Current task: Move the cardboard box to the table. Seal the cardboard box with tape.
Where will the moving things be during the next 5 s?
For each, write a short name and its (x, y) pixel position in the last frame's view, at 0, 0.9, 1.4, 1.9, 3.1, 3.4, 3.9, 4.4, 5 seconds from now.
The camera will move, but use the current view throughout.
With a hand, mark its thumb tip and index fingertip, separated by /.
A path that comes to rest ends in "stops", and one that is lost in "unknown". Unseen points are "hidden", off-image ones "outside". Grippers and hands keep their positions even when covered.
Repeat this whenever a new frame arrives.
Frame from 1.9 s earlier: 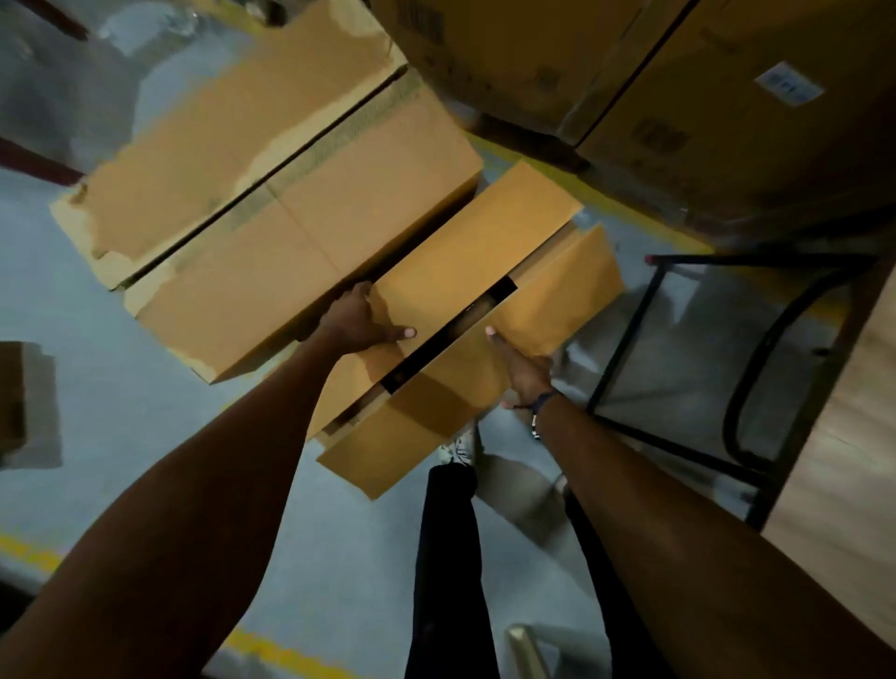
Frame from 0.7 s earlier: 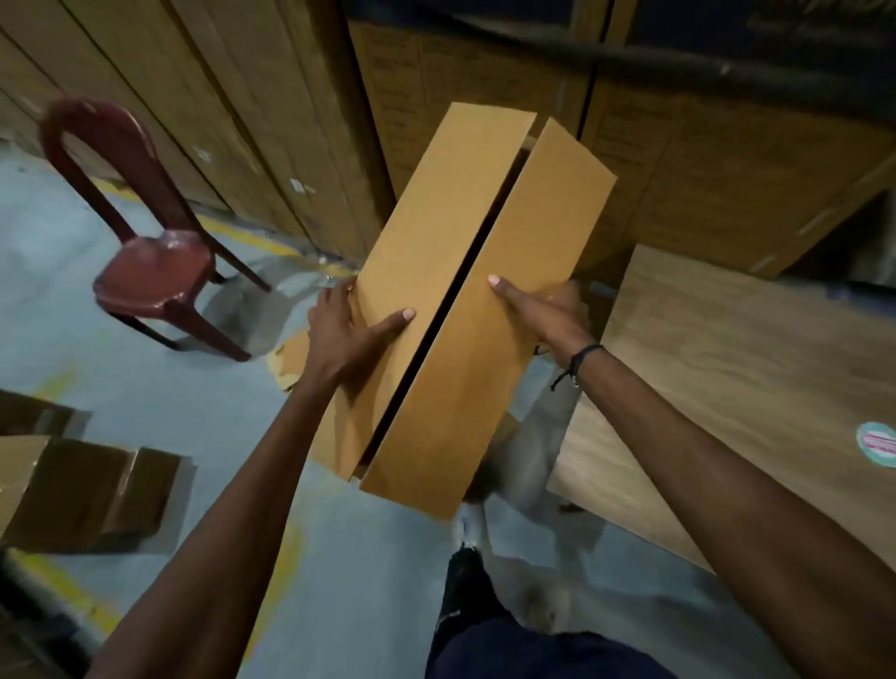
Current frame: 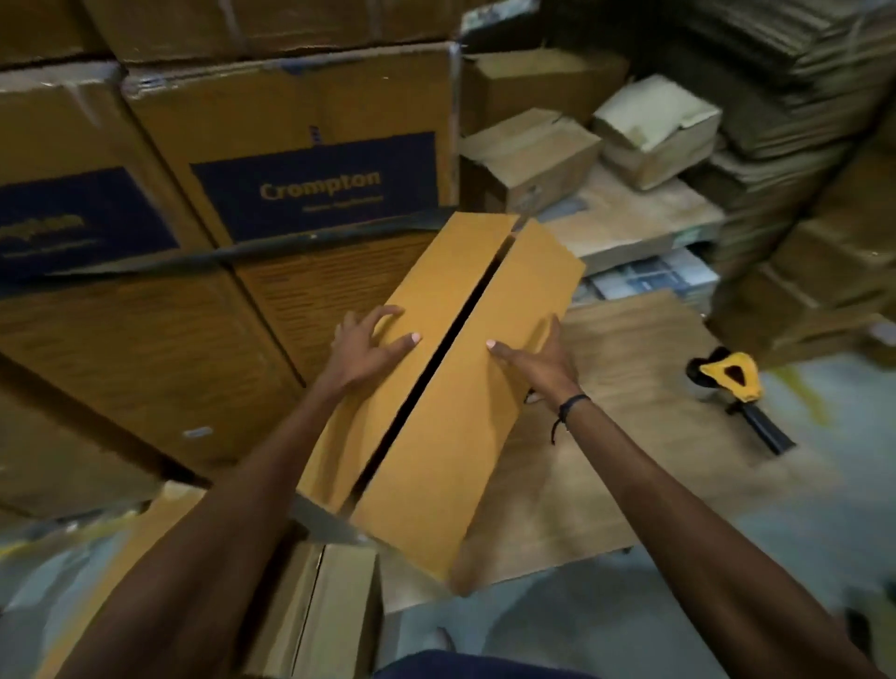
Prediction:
long brown cardboard box: (437, 378) (562, 368) (566, 360) (551, 369) (523, 382) (534, 379) (541, 370) (543, 373) (568, 379)
yellow and black tape dispenser: (734, 385) (734, 385) (734, 385) (734, 385) (721, 367) (707, 389) (704, 369) (668, 239) (520, 286)
left hand: (419, 338)/(403, 311) (581, 319)/(567, 314) (550, 381)/(528, 355) (531, 374)/(516, 352) (701, 333)/(685, 311) (701, 335)/(680, 313) (697, 332)/(681, 311) (658, 328)/(639, 308) (491, 337)/(518, 337)
right hand: (488, 337)/(555, 313) (614, 345)/(641, 327) (586, 325)/(570, 307) (570, 348)/(569, 321) (739, 339)/(735, 341) (730, 405)/(756, 401) (732, 373)/(740, 392) (732, 222)/(716, 270) (566, 269)/(582, 313)

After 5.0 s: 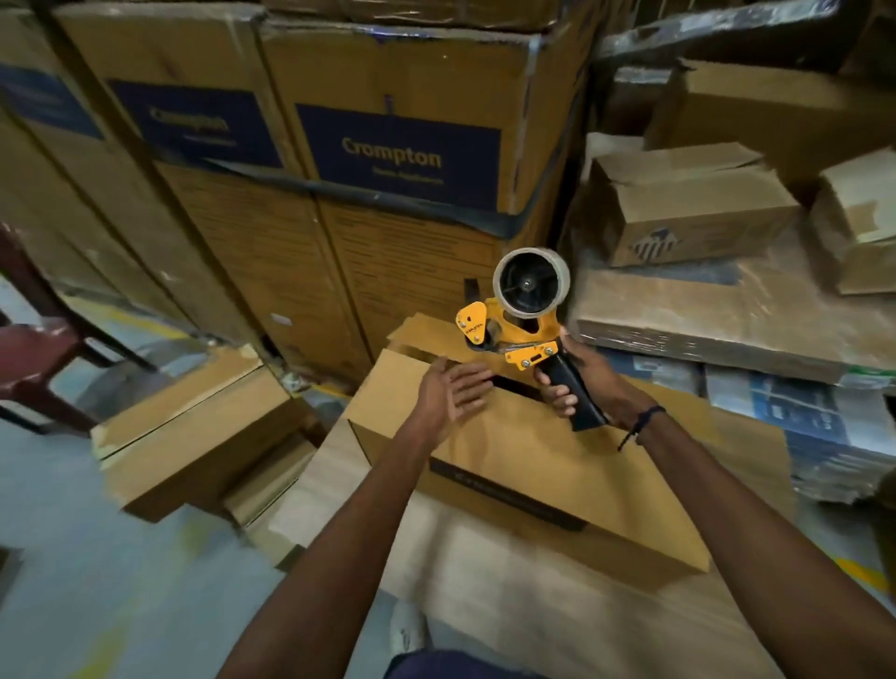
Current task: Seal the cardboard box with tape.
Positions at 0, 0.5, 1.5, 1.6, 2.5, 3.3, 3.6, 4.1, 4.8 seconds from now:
yellow and black tape dispenser: (524, 326) (419, 287) (426, 319) (423, 320) (405, 329) (406, 329) (402, 330) (431, 345) (519, 375)
left hand: (453, 358)/(488, 374) (416, 337)/(422, 339) (385, 339)/(391, 345) (386, 339)/(391, 345) (370, 353)/(370, 363) (421, 382)/(394, 354) (424, 380)/(395, 356) (425, 380)/(394, 345) (482, 414)/(453, 374)
right hand: (555, 330)/(544, 384) (486, 298)/(484, 349) (464, 387)/(467, 346) (457, 389)/(466, 347) (464, 393)/(466, 361) (450, 380)/(458, 358) (446, 370)/(459, 362) (480, 388)/(482, 376) (564, 413)/(559, 409)

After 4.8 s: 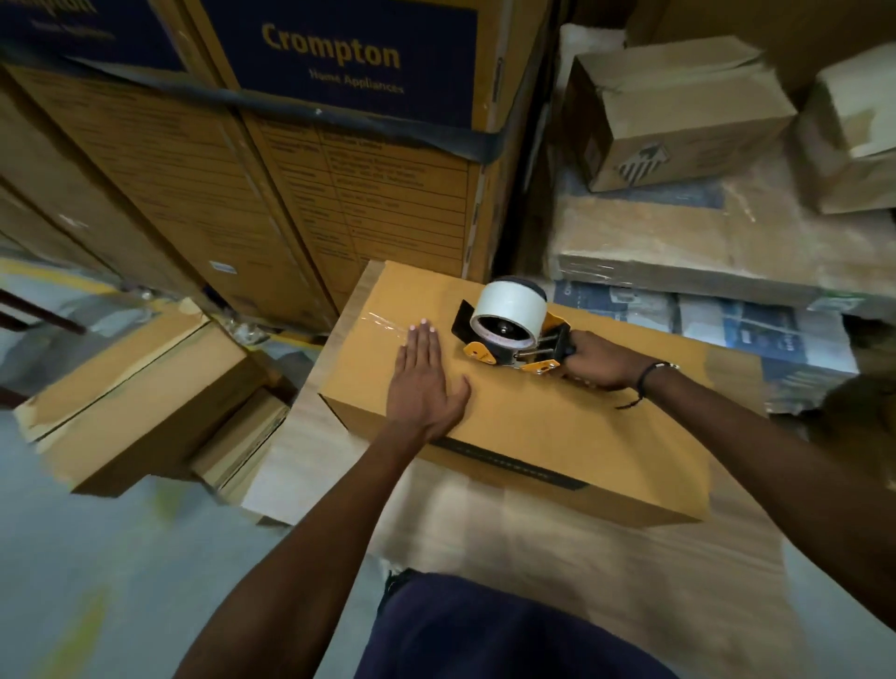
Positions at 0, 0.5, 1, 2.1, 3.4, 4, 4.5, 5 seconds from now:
long brown cardboard box: (521, 389) (525, 397) (515, 391) (502, 370) (507, 363) stops
yellow and black tape dispenser: (510, 336) (611, 364) (633, 370) (738, 406) (734, 424) (734, 423) (729, 422) (738, 415)
left hand: (464, 374)/(428, 329) (480, 375)/(440, 332) (644, 423)/(584, 389) (710, 479)/(674, 412) (712, 465)/(684, 395) stops
right hand: (553, 367)/(547, 362) (664, 404)/(670, 403) (694, 414)/(693, 411) (771, 467)/(766, 428) (824, 485)/(823, 468) (822, 483)/(820, 466) (811, 483)/(817, 465) (838, 480)/(840, 471)

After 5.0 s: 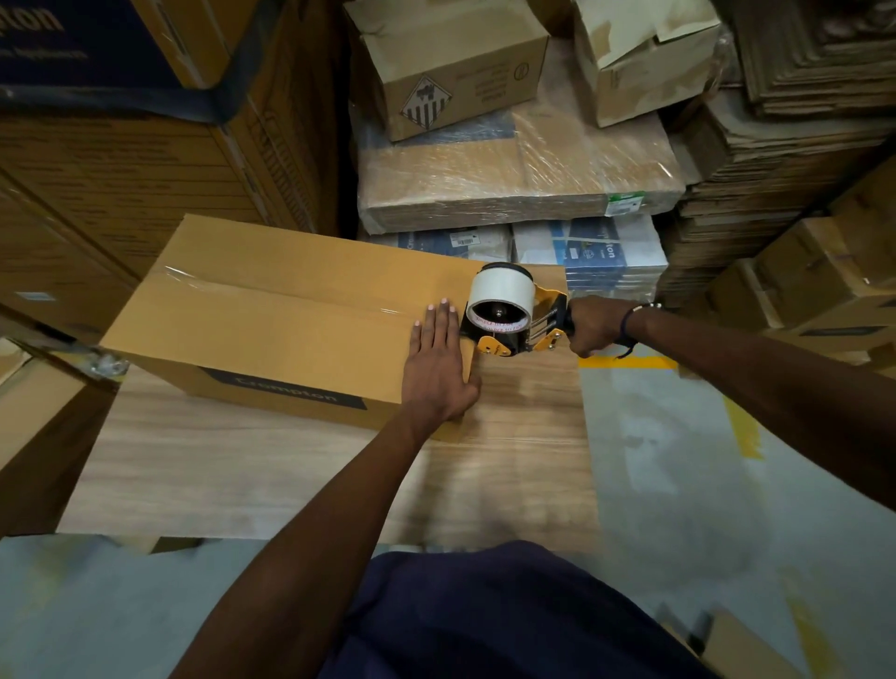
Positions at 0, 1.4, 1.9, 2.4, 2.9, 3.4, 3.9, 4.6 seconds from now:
long brown cardboard box: (301, 322) (300, 316) (303, 313) (306, 318) (295, 317) (280, 318) (314, 367) (347, 316)
yellow and black tape dispenser: (511, 316) (541, 343) (526, 349) (527, 344) (511, 346) stops
left hand: (477, 367)/(448, 312) (475, 371)/(447, 310) (476, 372)/(448, 310) (476, 367)/(447, 311) (396, 354)/(387, 310) (311, 363)/(297, 318) (309, 430)/(318, 376) (338, 332)/(340, 291)
right hand: (580, 349)/(579, 341) (577, 390)/(591, 375) (536, 415)/(552, 397) (501, 356)/(500, 330) (436, 335)/(447, 340) (379, 276)/(413, 239) (414, 363)/(460, 338) (358, 390)/(414, 362)

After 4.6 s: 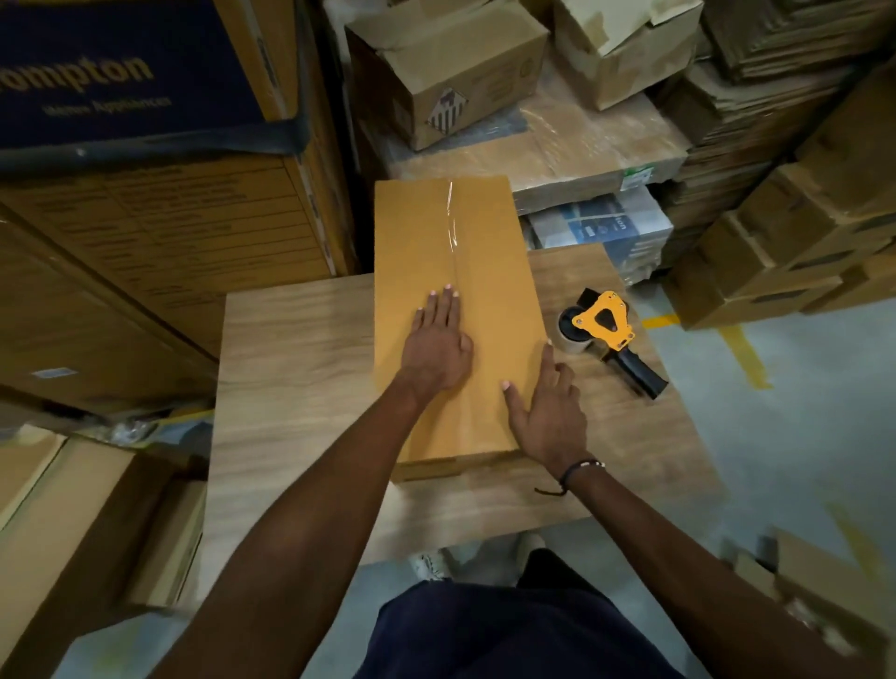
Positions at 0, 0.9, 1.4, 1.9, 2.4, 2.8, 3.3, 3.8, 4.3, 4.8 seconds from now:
long brown cardboard box: (459, 319) (454, 332) (454, 334) (459, 353) (459, 353) (459, 353) (459, 353) (459, 353) (458, 348) (446, 344)
yellow and black tape dispenser: (605, 328) (599, 325) (582, 311) (550, 306) (458, 384) (476, 396) (518, 411) (530, 415) (517, 420) (491, 412)
left hand: (463, 334)/(451, 296) (517, 410)/(505, 380) (518, 409)/(504, 380) (484, 374)/(499, 385) (425, 459)/(423, 461) (349, 463)/(343, 474) (364, 481)/(356, 489) (374, 494)/(367, 459) (477, 513)/(430, 441) (461, 508)/(409, 434)
right hand: (507, 383)/(548, 347) (620, 376)/(640, 364) (609, 344)/(615, 358) (599, 369)/(601, 376) (501, 468)/(507, 478) (533, 460)/(550, 467) (571, 459)/(598, 465) (586, 452)/(612, 459) (594, 443)/(600, 455) (562, 441)/(560, 442)

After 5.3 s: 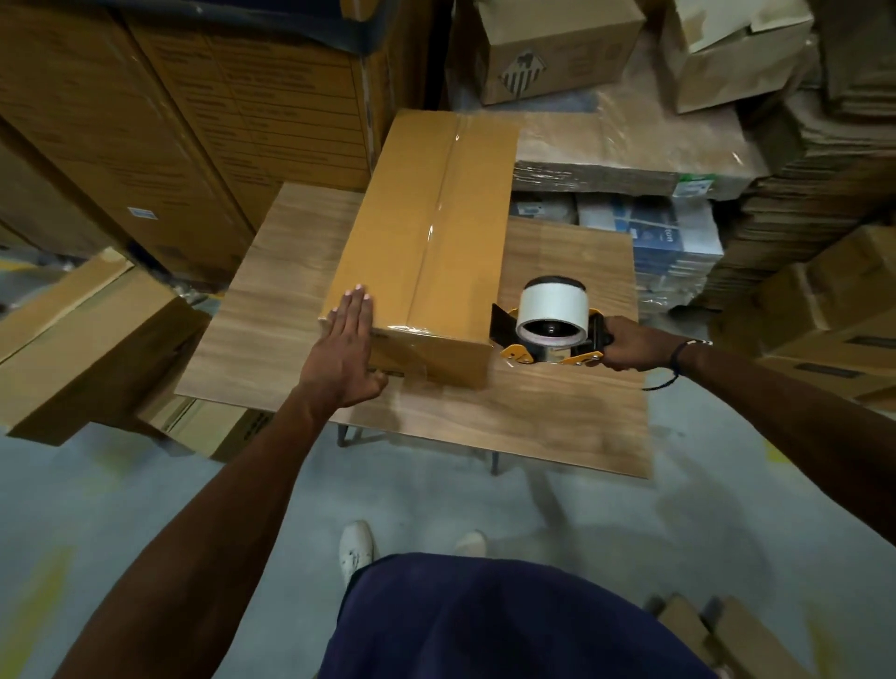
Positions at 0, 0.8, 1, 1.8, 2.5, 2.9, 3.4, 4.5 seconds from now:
left hand: (387, 377)/(365, 299) (385, 376)/(364, 299) (385, 375)/(364, 300) (390, 367)/(364, 298) (400, 319)/(387, 276) (365, 302)/(370, 276) (392, 331)/(381, 290) (383, 309)/(368, 274)
right hand: (587, 360)/(594, 362) (591, 338)/(608, 343) (575, 359)/(591, 362) (555, 327)/(561, 306) (457, 288)/(508, 285) (463, 293)/(515, 298) (407, 338)/(446, 280) (439, 297)/(477, 284)

